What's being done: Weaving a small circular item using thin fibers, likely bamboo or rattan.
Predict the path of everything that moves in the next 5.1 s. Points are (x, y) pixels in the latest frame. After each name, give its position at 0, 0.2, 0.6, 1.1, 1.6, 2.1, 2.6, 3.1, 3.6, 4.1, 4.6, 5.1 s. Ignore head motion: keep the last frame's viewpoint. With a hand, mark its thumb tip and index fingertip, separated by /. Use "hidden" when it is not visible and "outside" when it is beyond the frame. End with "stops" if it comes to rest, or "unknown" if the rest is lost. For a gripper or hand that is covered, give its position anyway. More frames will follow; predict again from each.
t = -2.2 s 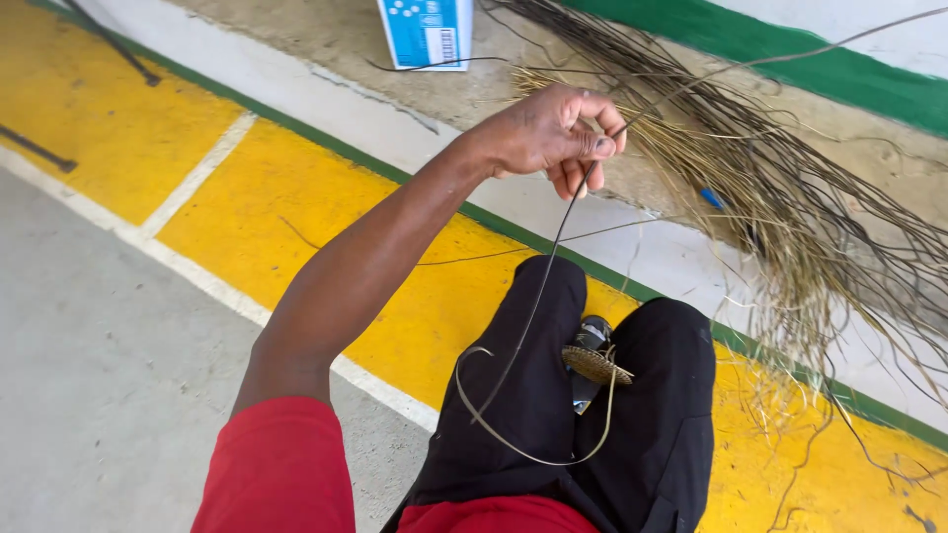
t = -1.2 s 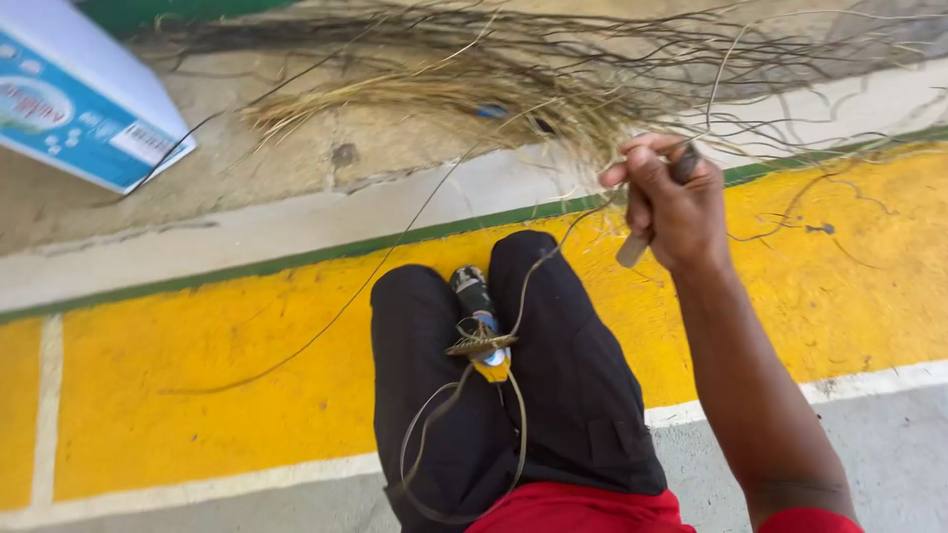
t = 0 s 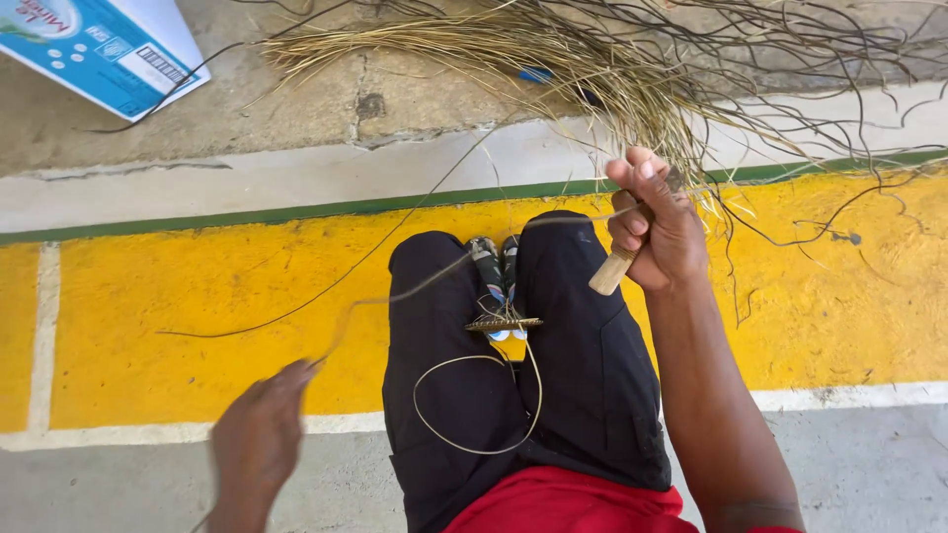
wooden-handled knife: (628, 246) (627, 251) (568, 284) (572, 273) (573, 272) (555, 264) (566, 263) (607, 268) (601, 269) (611, 295) (634, 305) (546, 272)
long dark fiber strand: (437, 277) (419, 281) (461, 298) (489, 295) (359, 349) (381, 369) (394, 380) (386, 407) (418, 339) (403, 384) (454, 464) (527, 281)
left hand: (302, 388)/(306, 372) (214, 439)/(221, 420) (116, 470)/(106, 438) (479, 307)/(480, 296) (467, 320)/(469, 311) (500, 330)/(495, 326) (521, 314)/(517, 310) (533, 292)/(529, 292) (545, 311)/(547, 301) (536, 359)/(536, 341) (540, 330)/(561, 334) (524, 286)/(530, 282)
right hand: (642, 170)/(638, 161) (645, 175)/(640, 175) (538, 233)/(524, 248) (548, 225)/(534, 242) (564, 214)/(549, 249) (537, 258)/(548, 276) (534, 261)/(544, 267) (576, 259)/(574, 256) (590, 243)/(582, 275) (580, 297)/(579, 323) (637, 305)/(609, 297) (552, 283)/(553, 255)

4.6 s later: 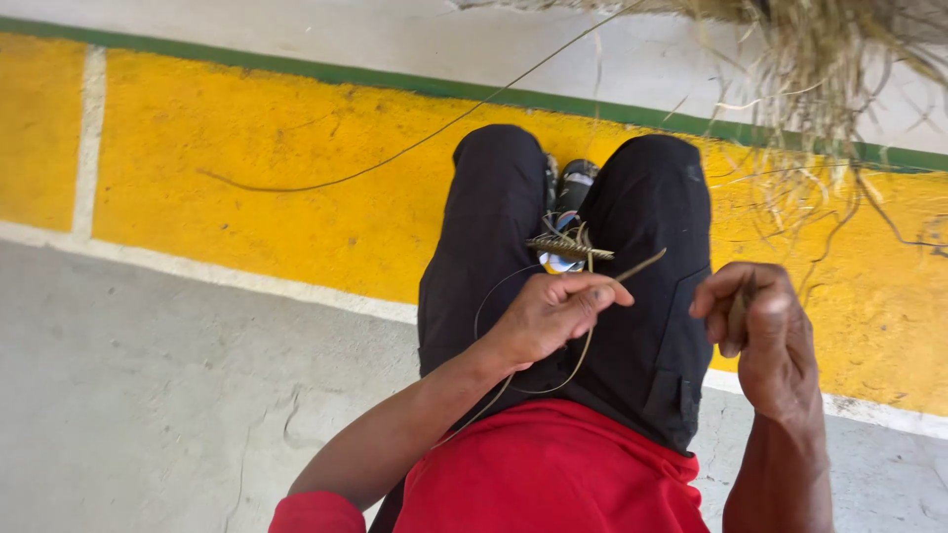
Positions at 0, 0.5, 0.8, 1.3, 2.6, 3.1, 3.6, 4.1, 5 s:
wooden-handled knife: (739, 308) (649, 236) (648, 238) (657, 244) (621, 239) (614, 229) (617, 224) (679, 79) hidden
long dark fiber strand: (481, 410) (617, 244) (622, 246) (627, 253) (598, 242) (595, 240) (595, 237) (540, 213) (347, 298)
left hand: (614, 302)/(632, 311) (615, 250)/(619, 245) (619, 253)/(626, 245) (624, 263)/(631, 248) (597, 248)/(605, 237) (588, 251)/(600, 233) (585, 250)/(598, 233) (523, 235)/(537, 212) (467, 222)/(487, 222)
right hand: (747, 310)/(709, 289) (644, 253)/(655, 221) (646, 255)/(661, 228) (658, 262)/(675, 232) (621, 257)/(634, 225) (620, 251)/(627, 221) (630, 244)/(634, 217) (687, 99)/(685, 90) unknown

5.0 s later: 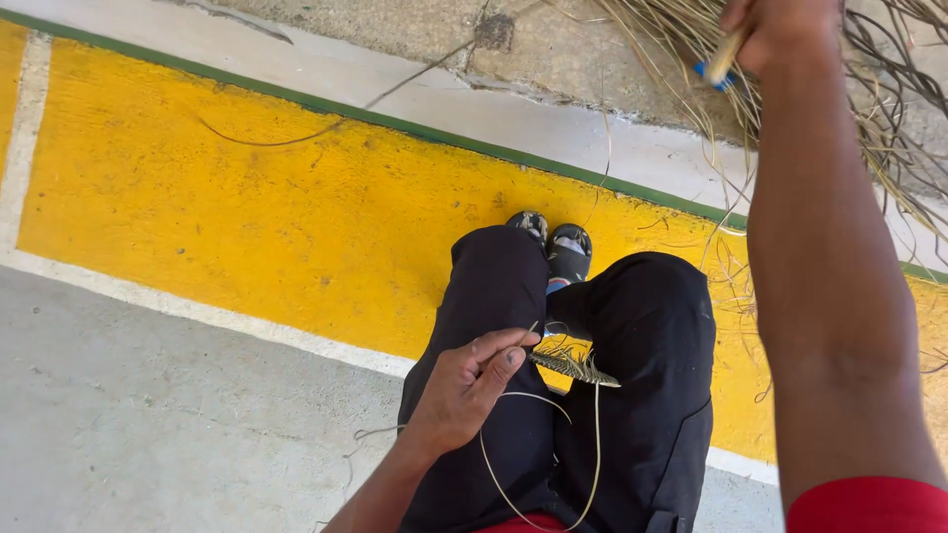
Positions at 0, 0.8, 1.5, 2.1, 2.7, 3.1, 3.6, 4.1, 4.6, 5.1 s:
small round woven fiber disc: (573, 369) (573, 369) (573, 369) (589, 372) (581, 338) (602, 378) (598, 410) (601, 410) (596, 465) (612, 448)
long dark fiber strand: (388, 429) (394, 418) (416, 392) (386, 430) (392, 444) (429, 456) (379, 415) (390, 435) (387, 426) (396, 422)
pale weaving fiber strand: (578, 521) (578, 521) (578, 521) outside (751, 417) (792, 474) (762, 490) (741, 490) (784, 491) (737, 521)
left hand: (520, 356)/(534, 346) (533, 360)/(541, 342) (582, 390)/(590, 379) (588, 409)/(588, 390) (610, 412)/(594, 394) (598, 449)/(621, 430) (607, 442)/(617, 419) (601, 434)/(616, 428) (622, 483)/(621, 473) (620, 475)/(621, 466)

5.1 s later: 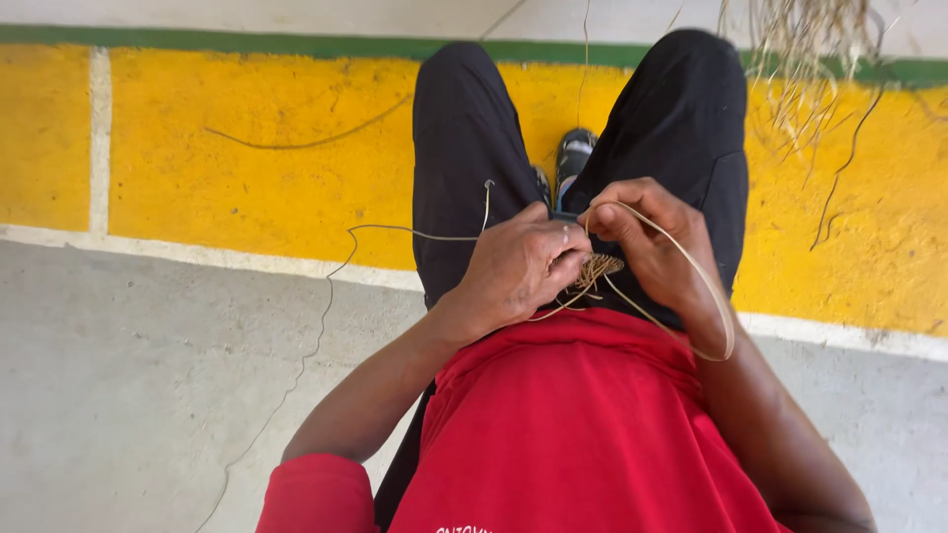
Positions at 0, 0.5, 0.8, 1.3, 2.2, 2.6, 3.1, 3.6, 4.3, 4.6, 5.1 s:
small round woven fiber disc: (592, 271) (596, 267) (599, 269) (593, 265) (593, 265) (588, 269) (582, 270) (585, 271) (588, 298) (595, 307) (578, 314)
long dark fiber strand: (355, 230) (363, 225) (353, 225) (359, 205) (353, 200) (356, 202) (355, 203) (370, 193) (375, 209) (379, 202) (374, 208)
pale weaving fiber strand: (714, 293) (716, 289) (729, 281) (716, 197) (693, 53) (838, 145) (719, 94) (763, 116) (677, 243) (654, 456) (650, 503)
left hand: (582, 262)/(583, 253) (581, 249)/(585, 241) (581, 244)/(581, 239) (589, 240)/(600, 239) (586, 241)/(603, 237) (584, 243)/(601, 237) (585, 243)/(600, 227) (584, 246)/(589, 244) (567, 281)/(577, 278) (579, 302)/(579, 295) (576, 299)/(575, 293)
right hand: (603, 220)/(595, 206) (617, 204)/(622, 200) (638, 193)/(640, 200) unknown

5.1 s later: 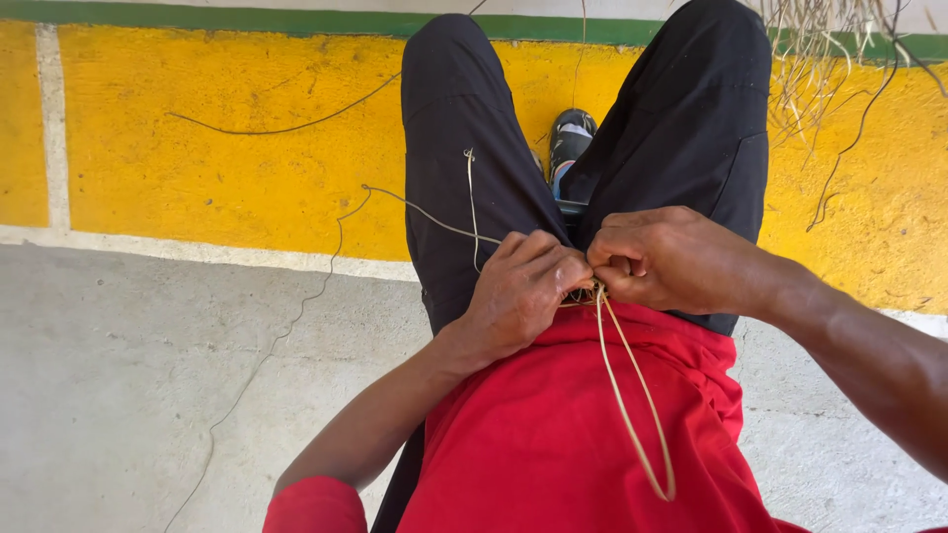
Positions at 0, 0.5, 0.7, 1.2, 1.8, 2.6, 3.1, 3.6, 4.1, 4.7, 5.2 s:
small round woven fiber disc: (587, 292) (597, 280) (604, 277) (603, 272) (615, 281) (603, 262) (589, 259) (577, 255) (579, 276) (578, 283) (585, 298)
long dark fiber strand: (366, 188) (371, 181) (372, 187) (384, 201) (412, 211) (383, 256) (355, 218) (349, 210) (356, 216) (369, 217) (361, 211)
pale weaving fiber strand: (667, 481) (658, 419) (611, 364) (615, 316) (624, 206) (696, 122) (697, 99) (768, 99) (724, 162) (639, 427) (686, 433)
left hand: (584, 275)/(583, 269) (576, 270)/(586, 265) (579, 268)/(584, 260) (576, 276)/(584, 272) (592, 273)/(594, 265) (583, 242)/(593, 227) (582, 232)/(596, 222) (581, 230)/(594, 216) (578, 261)/(590, 239) (562, 304)/(571, 292) (572, 294)/(576, 283)
right hand: (600, 275)/(598, 267) (602, 249)/(610, 246) (604, 173)/(594, 172) (588, 180)/(593, 192) (590, 157)/(588, 173) (707, 76)/(715, 53) (629, 262)/(640, 254) (607, 247)/(615, 237) (600, 277)/(601, 257) (602, 308)/(603, 293) (592, 281)/(585, 282)

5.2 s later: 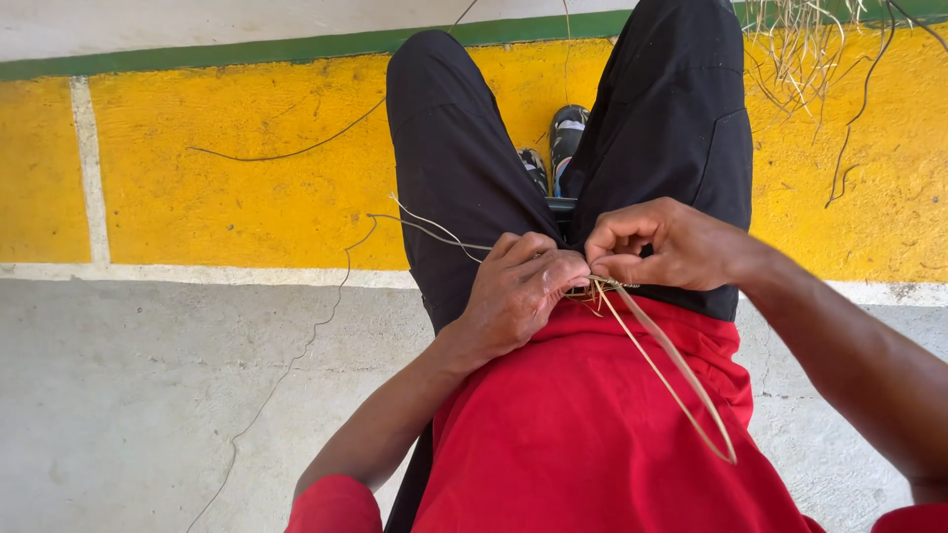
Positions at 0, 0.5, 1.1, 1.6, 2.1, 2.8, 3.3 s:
small round woven fiber disc: (595, 284) (591, 279) (592, 275) (606, 258) (609, 264) stops
long dark fiber strand: (372, 216) (371, 224) (374, 225) (372, 218) (382, 241) (396, 232) (403, 237)
pale weaving fiber strand: (711, 415) (693, 298) (664, 370) (691, 257) (688, 311) (694, 258) hidden
left hand: (582, 280)/(583, 269) (579, 273)/(582, 261) (587, 271)/(592, 256) (594, 252)/(595, 237) (589, 250)/(608, 233) (585, 249)/(605, 231) (584, 256)/(604, 241)
right hand: (603, 268)/(596, 270) (616, 263)/(613, 239) (608, 277)/(604, 260) (620, 195)/(627, 189) (611, 201)/(608, 194) (603, 196)/(607, 202) unknown

